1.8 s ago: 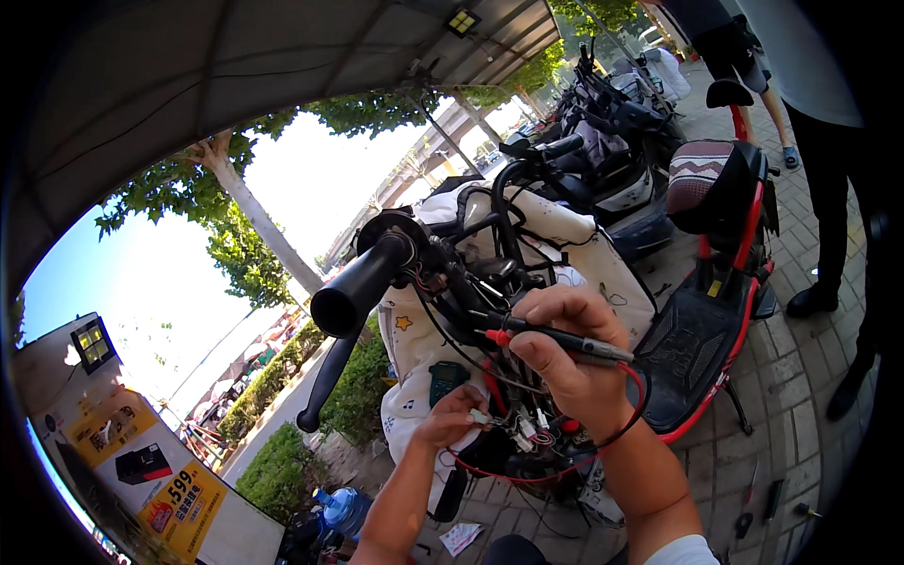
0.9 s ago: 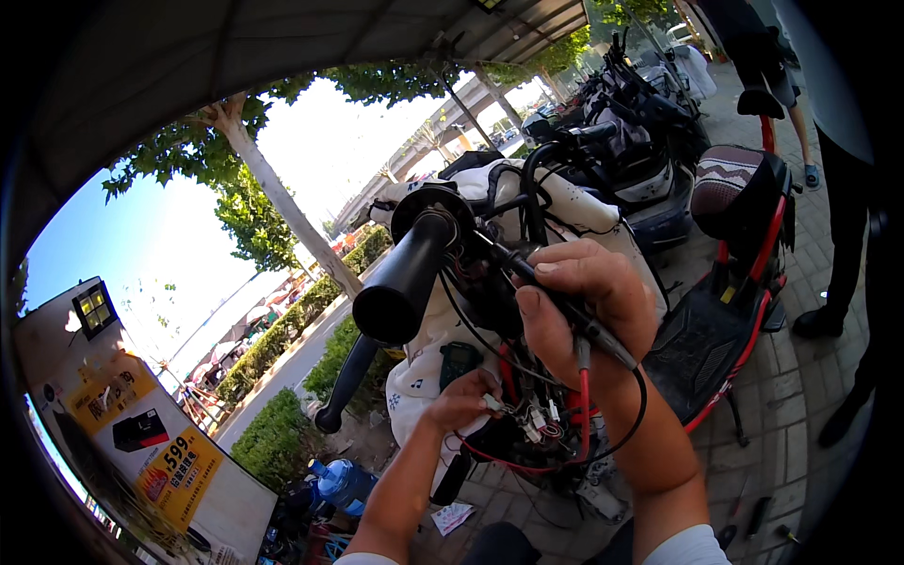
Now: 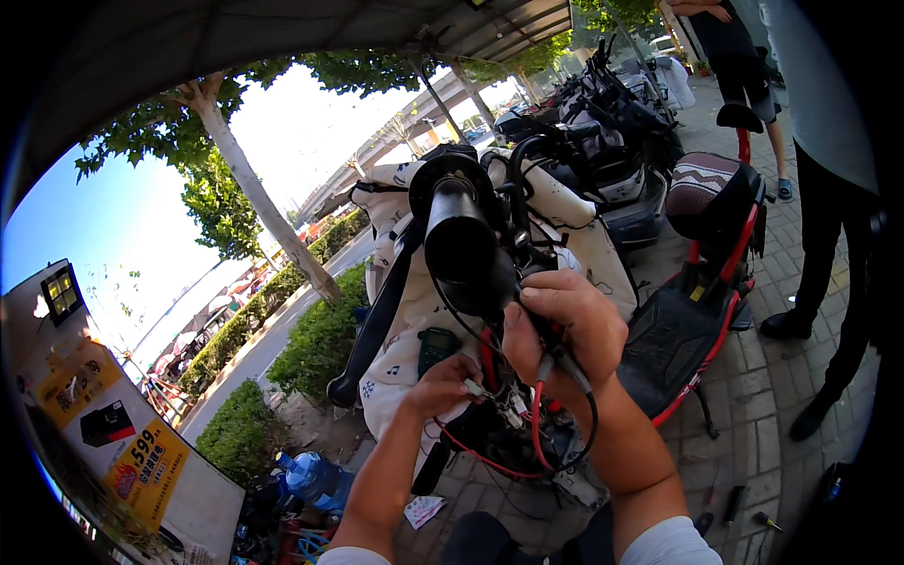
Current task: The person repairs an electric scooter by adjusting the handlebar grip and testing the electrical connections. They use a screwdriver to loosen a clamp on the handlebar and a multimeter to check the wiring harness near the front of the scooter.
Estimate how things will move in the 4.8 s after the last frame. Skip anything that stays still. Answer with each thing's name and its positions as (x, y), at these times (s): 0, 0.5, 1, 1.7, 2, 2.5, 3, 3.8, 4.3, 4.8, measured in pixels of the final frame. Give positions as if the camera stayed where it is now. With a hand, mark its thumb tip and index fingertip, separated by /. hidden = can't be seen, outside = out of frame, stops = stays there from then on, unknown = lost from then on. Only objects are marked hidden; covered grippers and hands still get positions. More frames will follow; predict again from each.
red and black multimeter probes: (554, 346) (569, 348) (549, 246) (558, 243) (576, 249) (548, 403) (531, 408) (509, 375) (505, 375) (517, 373)
white plastic wiring connector: (473, 387) (479, 387) (480, 384) (483, 382) (484, 382) (480, 375) stops
left hand: (468, 388)/(476, 368) (469, 387)/(476, 368) (473, 384)/(478, 367) (478, 384)/(483, 368) (479, 381)/(483, 368) (473, 372)/(477, 357) (466, 373)/(475, 353) (467, 363)/(480, 346) (477, 361)/(484, 363) (479, 360)/(481, 377)
right hand: (515, 303)/(535, 293) (546, 305)/(557, 290) (484, 231)/(515, 238) (497, 230)/(524, 220) (507, 246)/(546, 227) (542, 406)/(547, 389) (526, 411)/(524, 398) (495, 387)/(504, 375) (490, 390)/(497, 385) (491, 388)/(497, 386)

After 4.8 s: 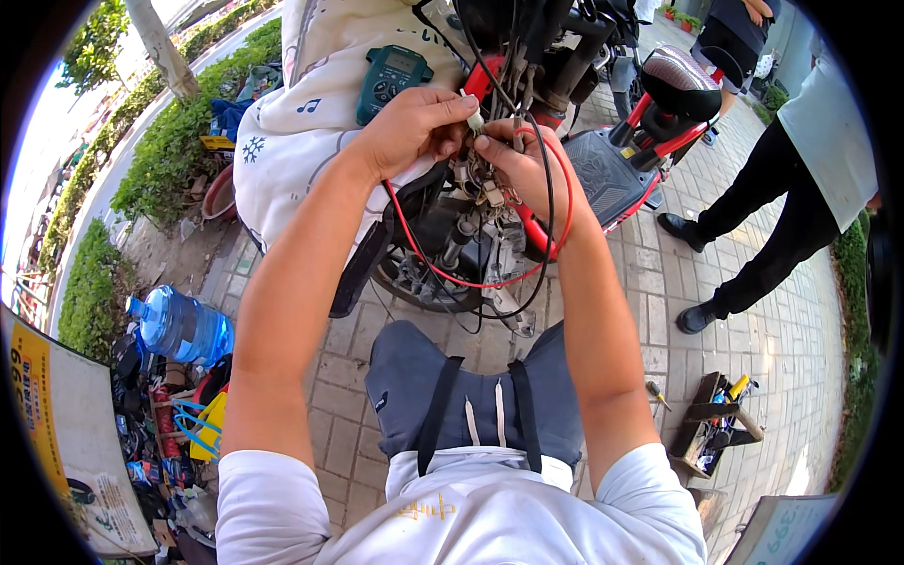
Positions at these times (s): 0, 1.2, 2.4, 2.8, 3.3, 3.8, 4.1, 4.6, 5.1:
red and black multimeter probes: (520, 131) (530, 109) (512, 128) (515, 124) (533, 114) (548, 116) (590, 148) (543, 195) (535, 191)
white plastic wiring connector: (475, 121) (479, 129) (456, 133) (462, 132) (476, 126) (477, 125) (478, 139) (481, 165) (481, 166)
left hand: (475, 99)/(464, 126) (484, 118)/(477, 137) (458, 122)/(454, 135) (464, 122)/(457, 136) (481, 119)/(475, 138) (477, 120)/(483, 128) (476, 163)/(500, 140) (479, 188)/(494, 166) (483, 190)/(493, 167)
right hand: (479, 143)/(477, 146) (549, 75)/(521, 91) outside (742, 23)/(743, 22) (525, 105)/(519, 97) (542, 106)/(534, 96) (580, 138)/(577, 123) (521, 186)/(523, 168) (507, 186)/(515, 169)

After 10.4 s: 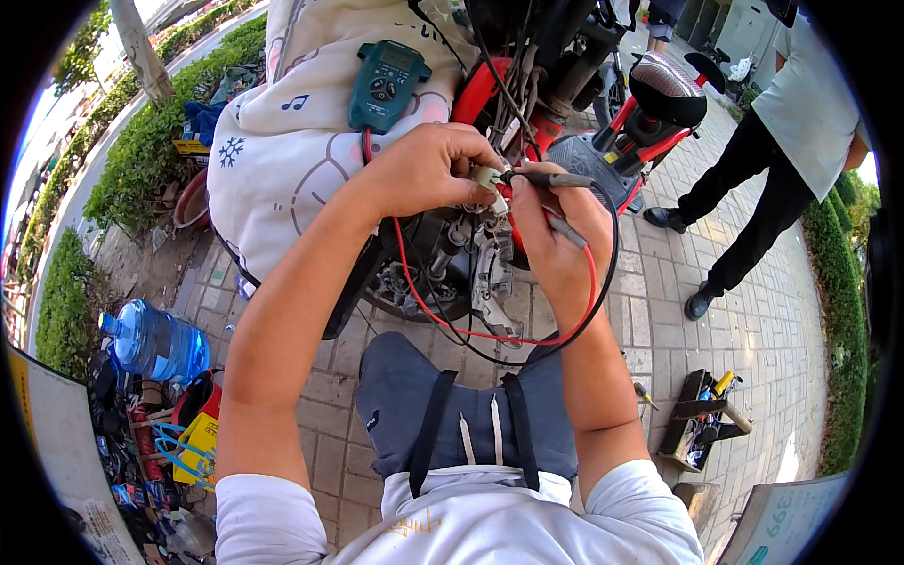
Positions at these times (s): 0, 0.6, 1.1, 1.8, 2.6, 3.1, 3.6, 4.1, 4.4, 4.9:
red and black multimeter probes: (547, 198) (550, 197) (551, 204) (550, 203) (570, 206) (770, 56) (771, 61) (565, 220) (562, 212) (552, 206)
white plastic wiring connector: (487, 177) (488, 177) (489, 177) (488, 177) (486, 178) (468, 175) (471, 173) (483, 178) stops
left hand: (491, 204)/(496, 179) (491, 204)/(495, 179) (492, 204)/(497, 179) (489, 201)/(496, 181) (485, 202)/(489, 179) (468, 197)/(472, 175) (471, 198)/(476, 174) (485, 202)/(491, 179) stops
right hand: (519, 186)/(530, 176) (523, 186)/(534, 172) (522, 193)/(531, 177) (522, 189)/(531, 176) (551, 188)/(562, 173) (757, 36)/(758, 23) (756, 41)/(750, 19) (545, 202)/(550, 183) (536, 194)/(542, 175) (522, 193)/(531, 177)

